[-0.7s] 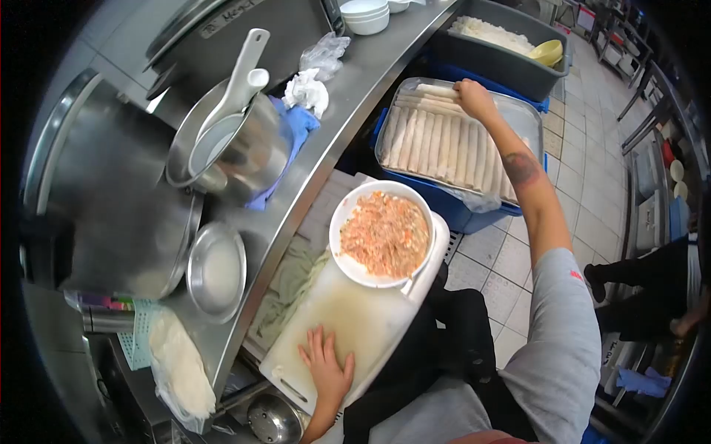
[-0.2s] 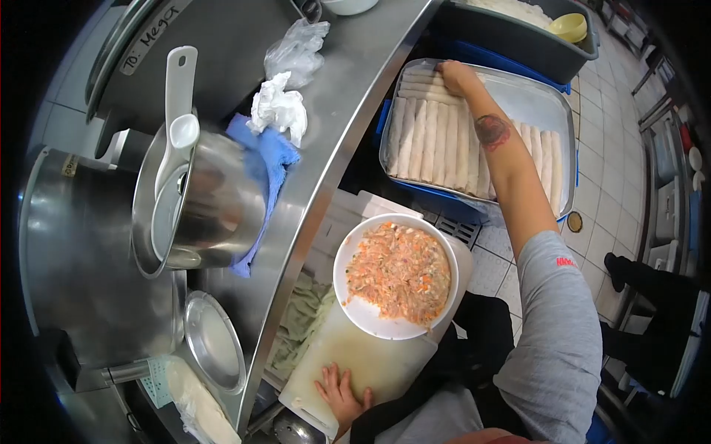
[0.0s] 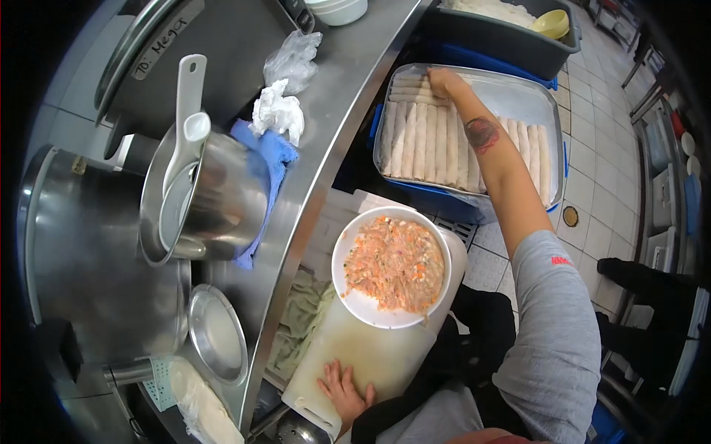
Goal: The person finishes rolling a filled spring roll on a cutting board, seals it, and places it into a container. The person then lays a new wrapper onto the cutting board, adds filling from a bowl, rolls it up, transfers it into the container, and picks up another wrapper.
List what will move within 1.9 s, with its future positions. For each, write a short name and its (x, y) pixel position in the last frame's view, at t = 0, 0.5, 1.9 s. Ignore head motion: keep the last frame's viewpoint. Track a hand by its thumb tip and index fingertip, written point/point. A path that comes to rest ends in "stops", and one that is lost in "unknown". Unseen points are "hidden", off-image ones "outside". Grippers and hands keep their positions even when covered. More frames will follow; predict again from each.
rolled spring roll: (417, 75) (428, 88) (428, 88)
thin pale spring roll wrapper: (204, 405) (204, 405) (188, 402)
left hand: (368, 385)/(349, 368) (341, 413)/(321, 409) (170, 414)/(172, 411)
right hand: (437, 85)/(427, 75) (533, 253)/(539, 231) (566, 331)/(571, 323)

